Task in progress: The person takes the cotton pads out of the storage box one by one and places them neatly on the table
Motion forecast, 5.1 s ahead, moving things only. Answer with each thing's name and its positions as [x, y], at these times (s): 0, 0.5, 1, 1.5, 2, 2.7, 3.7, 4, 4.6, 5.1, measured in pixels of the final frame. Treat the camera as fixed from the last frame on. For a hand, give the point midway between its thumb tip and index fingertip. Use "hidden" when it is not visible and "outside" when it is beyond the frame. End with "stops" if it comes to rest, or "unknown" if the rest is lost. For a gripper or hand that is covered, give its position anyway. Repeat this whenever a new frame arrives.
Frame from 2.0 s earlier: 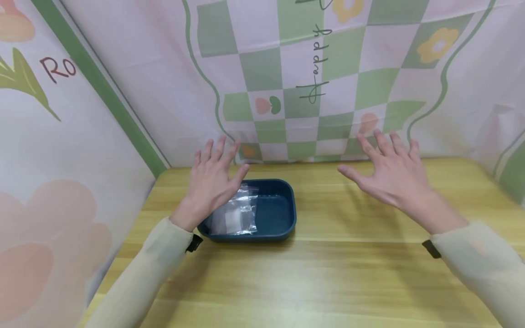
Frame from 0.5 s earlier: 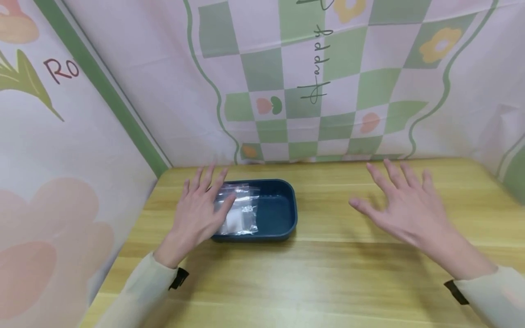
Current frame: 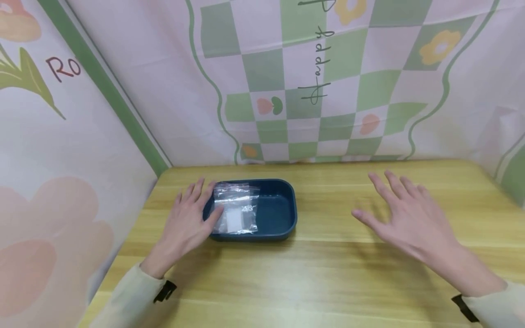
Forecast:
dark blue storage box: [249, 210] [249, 210] [249, 210] [248, 210] [251, 210] [265, 209] stops
left hand: [230, 194] [218, 208] [216, 213] [219, 216] [223, 216] [235, 214] stops
right hand: [375, 193] [377, 202] [385, 215] [383, 227] [376, 228] [345, 223] [278, 207] [275, 203] [269, 206] [270, 199]

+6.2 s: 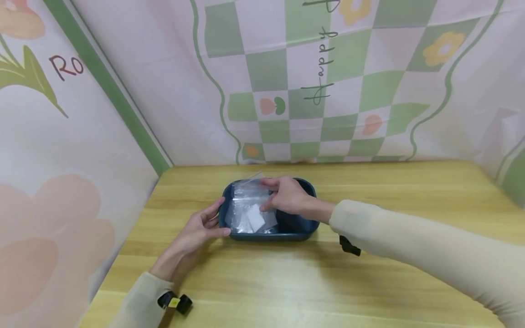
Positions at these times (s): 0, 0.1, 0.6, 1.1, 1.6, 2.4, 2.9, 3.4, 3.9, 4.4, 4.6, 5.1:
cotton pad in clear zip bag: [253, 202] [256, 203] [274, 193] [299, 173] [337, 171] [351, 191] [346, 193] [345, 192] [344, 193] stops
right hand: [271, 194] [273, 193] [292, 182] [320, 161] [357, 162] [368, 180] [363, 188] [361, 187] [360, 188] [361, 189] [362, 189] [368, 192]

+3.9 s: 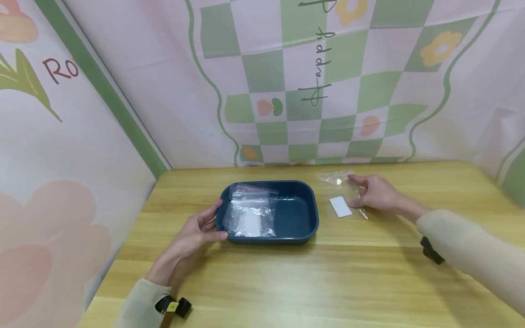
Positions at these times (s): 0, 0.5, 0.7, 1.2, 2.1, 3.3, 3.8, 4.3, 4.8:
right hand: [359, 189] [360, 190] [362, 190] [367, 193] [364, 191] [323, 177] [297, 189] [285, 199] [283, 206]

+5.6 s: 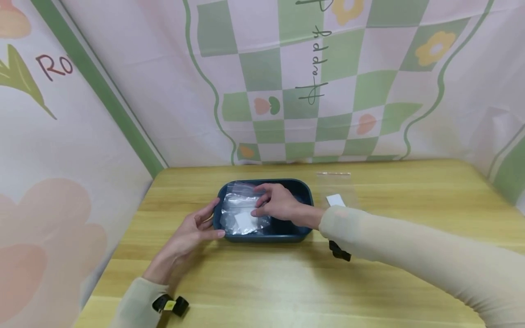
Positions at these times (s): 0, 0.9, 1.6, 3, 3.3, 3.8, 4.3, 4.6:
cotton pad in clear zip bag: [246, 210] [244, 210] [244, 209] [314, 173] [344, 175] [373, 185] [374, 191] [374, 192]
right hand: [264, 202] [260, 207] [261, 202] [330, 163] [359, 163] [387, 173] [391, 181] [391, 183]

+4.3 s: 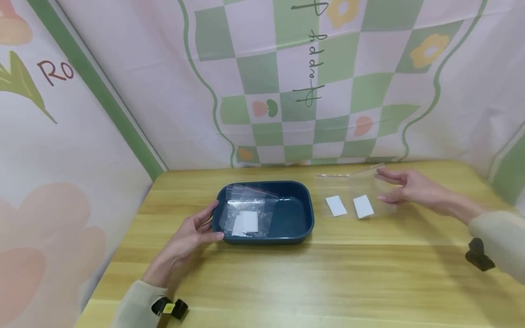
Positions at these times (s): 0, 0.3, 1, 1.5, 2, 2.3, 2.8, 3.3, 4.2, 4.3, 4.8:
right hand: [389, 182] [389, 185] [389, 191] [390, 192] [390, 192] [391, 192] [389, 182] [351, 184] [282, 202] [280, 204] [278, 212]

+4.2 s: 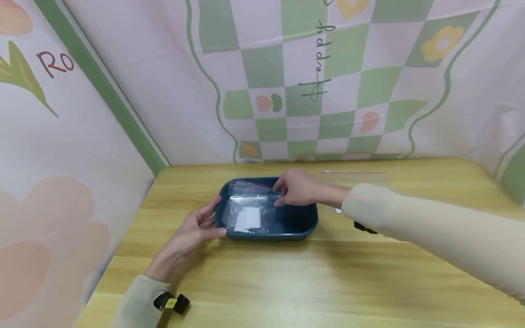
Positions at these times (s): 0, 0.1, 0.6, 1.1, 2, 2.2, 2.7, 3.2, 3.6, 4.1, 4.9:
cotton pad in clear zip bag: [253, 207] [253, 207] [253, 207] [252, 208] [256, 208] [249, 208] [247, 207] [251, 202] [271, 186] [311, 169] [398, 179]
right hand: [286, 199] [284, 201] [282, 208] [281, 211] [280, 202] [272, 204] [265, 206] [268, 198] [284, 179] [327, 159] [417, 166]

